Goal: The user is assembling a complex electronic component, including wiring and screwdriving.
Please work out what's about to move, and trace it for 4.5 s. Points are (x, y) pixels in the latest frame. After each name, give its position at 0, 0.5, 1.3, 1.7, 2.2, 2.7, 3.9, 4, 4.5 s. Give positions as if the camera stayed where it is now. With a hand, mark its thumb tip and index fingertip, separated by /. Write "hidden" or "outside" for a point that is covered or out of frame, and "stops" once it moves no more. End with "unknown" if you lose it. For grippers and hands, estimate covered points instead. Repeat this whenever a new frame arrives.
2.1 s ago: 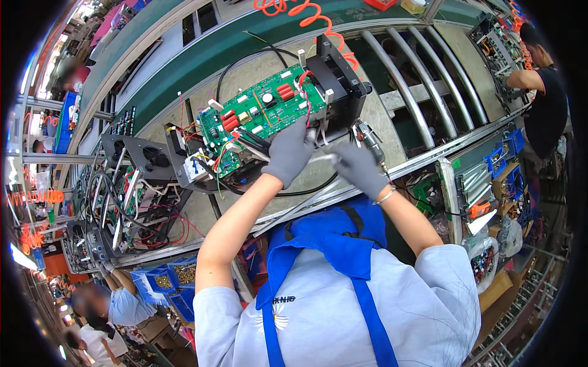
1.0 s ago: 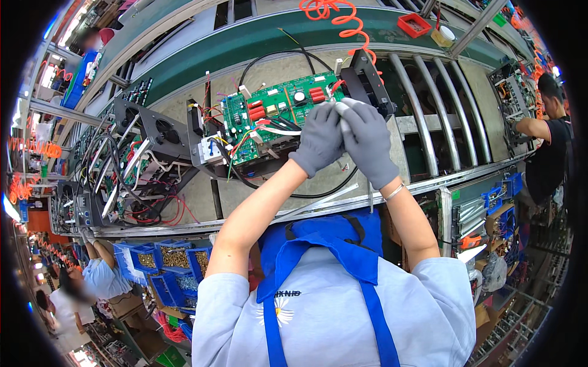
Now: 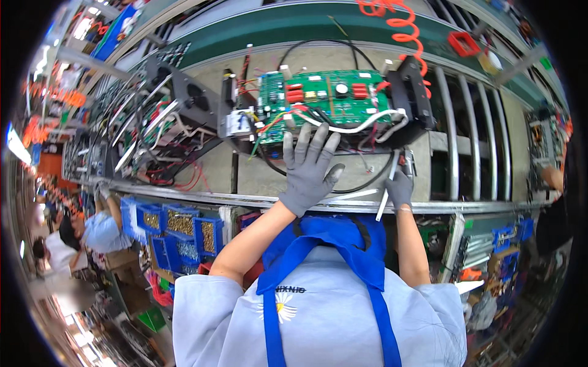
long silver metal bar: (388, 186) (441, 169) (311, 112) (320, 108) (325, 107) (315, 103) (390, 5) (374, 22) (302, 122)
yellow-green ground wire: hidden (244, 118) (241, 89) (231, 98) hidden hidden hidden hidden hidden
left hand: (337, 165)/(330, 133) (238, 143)/(239, 132) (222, 91)/(221, 84) (213, 96)/(214, 89) (224, 117)/(207, 102) (254, 130)/(207, 120) (251, 93)/(233, 83) (240, 94)/(224, 87) (262, 131)/(216, 128)
right hand: (387, 179)/(391, 177) (429, 207)/(432, 198) (342, 119)/(343, 106) (335, 117)/(338, 107) (340, 117)/(341, 106) (343, 112)/(343, 99) (421, 61)/(412, 61) (411, 60)/(406, 57) (341, 126)/(336, 109)

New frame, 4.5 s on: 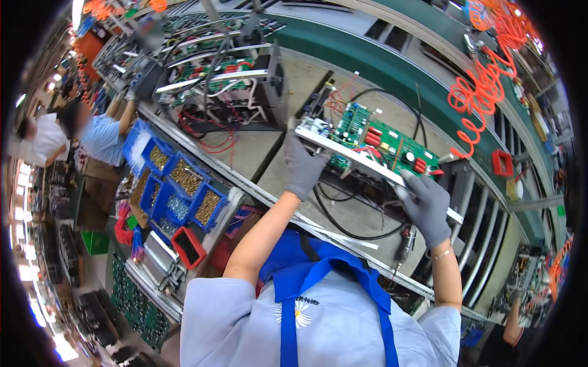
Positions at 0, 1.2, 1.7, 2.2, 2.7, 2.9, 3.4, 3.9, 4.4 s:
long silver metal bar: (379, 169) (384, 170) (393, 168) (374, 152) (383, 151) (384, 155) (384, 154) (383, 162) (397, 174)
small brass screws: hidden hidden hidden hidden hidden hidden hidden (251, 118) (389, 122)
left hand: (329, 149)/(293, 120) (327, 147)/(298, 117) (376, 186)/(380, 149) (282, 174)/(273, 150) (196, 181)/(197, 179) (195, 180)/(196, 178) (187, 168)/(187, 166) (246, 120)/(252, 117) (386, 125)/(386, 121)
right hand: (401, 190)/(406, 175) (393, 185)/(399, 174) (401, 179)/(411, 153) (392, 137)/(402, 118) (404, 132)/(416, 121) (402, 130)/(414, 121) (399, 131)/(408, 120) (411, 145)/(407, 134) (392, 141)/(395, 133)

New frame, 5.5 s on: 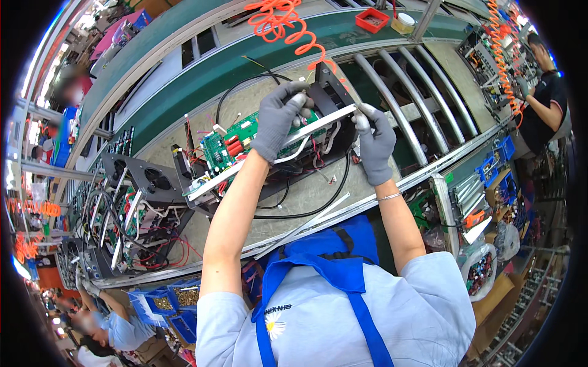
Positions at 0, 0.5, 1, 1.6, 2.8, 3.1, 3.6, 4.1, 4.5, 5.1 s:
long silver metal bar: (280, 144) (279, 141) (281, 145) (284, 147) (252, 160) (255, 161) (261, 154) (262, 156) (266, 153) (265, 151)
small brass screws: (304, 93) hidden hidden hidden hidden (222, 155) (224, 152) (228, 143) (232, 136) (244, 172)
left hand: (300, 98)/(307, 91) (319, 124)/(322, 115) (314, 135)/(327, 117) (319, 135)/(329, 119) (244, 202)/(244, 188) (203, 199)/(176, 195) (209, 198)/(188, 185) (213, 198)/(189, 185) (252, 182)/(231, 156) (237, 181)/(229, 162)
right hand: (358, 116)/(361, 107) (359, 99)/(356, 90) (338, 147)/(339, 136) (329, 133)/(334, 123) (254, 208)/(252, 199) (229, 161)/(225, 153) (230, 159)/(227, 151) (224, 151)/(223, 142) (235, 144)/(233, 136) (248, 181)/(253, 176)

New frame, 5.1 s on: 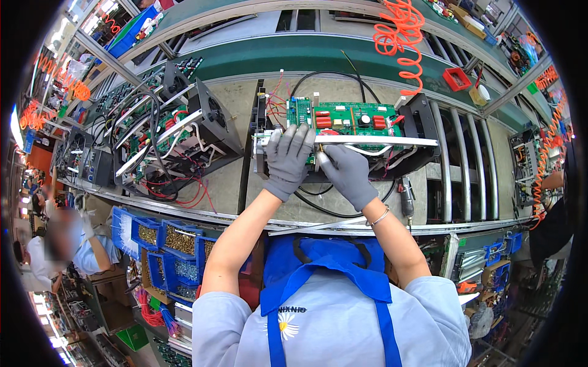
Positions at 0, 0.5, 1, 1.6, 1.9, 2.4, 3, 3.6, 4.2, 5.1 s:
pneumatic screwdriver: (406, 198) (406, 198) (407, 201) (424, 177) (464, 167) (467, 181) (433, 243) (420, 257) (420, 236) (377, 188)
left hand: (306, 153)/(312, 131) (308, 154)/(313, 132) (323, 166)/(309, 133) (210, 297)/(201, 296) (223, 300)/(220, 297) (212, 301)/(212, 301) (209, 303)/(211, 304) (280, 215)/(296, 218) (300, 203)/(314, 208) (285, 187)/(293, 190)
right hand: (321, 157)/(327, 155) (321, 149)/(331, 160) (401, 210)/(411, 197) (421, 186)/(422, 185) (466, 164)/(464, 160) (468, 191)/(470, 165) (394, 257)/(422, 208) (381, 269)/(397, 240) (388, 252)/(394, 208) (330, 202)/(321, 170)

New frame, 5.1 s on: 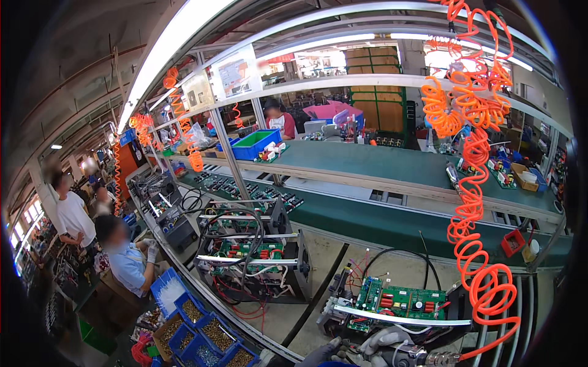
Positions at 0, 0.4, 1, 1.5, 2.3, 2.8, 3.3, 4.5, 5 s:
pneumatic screwdriver: (404, 354) (392, 349) (398, 364) (472, 359) (525, 306) (524, 290) (519, 279) (455, 366) (427, 366)
small black screw: hidden hidden hidden (431, 322) (477, 317) (474, 317) hidden hidden hidden
small black screw: hidden hidden hidden hidden hidden hidden hidden (374, 348) (356, 345)
left hand: (336, 339)/(342, 342) (338, 341)/(345, 344) (341, 350)/(347, 356) (382, 341)/(386, 353) (456, 335)/(458, 320) (459, 338)/(452, 324) (458, 340)/(454, 324) (361, 357)/(369, 354) (349, 339)/(362, 342)
right hand: (369, 357)/(372, 337) (366, 350)/(371, 332) (365, 365)/(378, 349) outside/(481, 349) (506, 305)/(515, 287) (509, 293)/(510, 279) (513, 276)/(508, 274) outside/(455, 352) outside/(432, 350)

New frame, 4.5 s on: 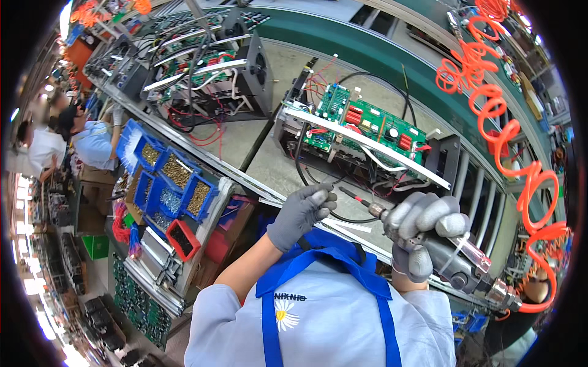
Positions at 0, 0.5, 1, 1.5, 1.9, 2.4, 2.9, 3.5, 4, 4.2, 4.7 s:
pneumatic screwdriver: (443, 252) (408, 233) (413, 214) (434, 243) (407, 174) (378, 130) (365, 100) (363, 91) (347, 66) (332, 50) (325, 38)
yellow-green ground wire: hidden hidden hidden (304, 106) (318, 136) (318, 138) (299, 127) (299, 127) (299, 127) (299, 127) hidden
small black screw: (337, 181) (306, 166) (319, 157) (336, 146) hidden hidden hidden hidden hidden hidden hidden
left hand: (320, 190)/(331, 188) (303, 159)/(321, 168) (298, 136)/(315, 147) (295, 96)/(295, 92) (314, 139)/(319, 137) (309, 133)/(310, 132) (294, 125)/(280, 110) (308, 123)/(295, 100) (311, 128)/(297, 104) (309, 123)/(294, 104) (304, 125)/(301, 120)
right hand: (419, 261)/(445, 227) (377, 247)/(419, 204) (405, 230)/(451, 185) (421, 249)/(472, 224) (378, 172)/(420, 131) (334, 116)/(356, 88) (323, 93)/(327, 66) (317, 86)/(326, 63) (306, 75)/(306, 49) (295, 65)/(295, 42) (300, 44)/(301, 26)

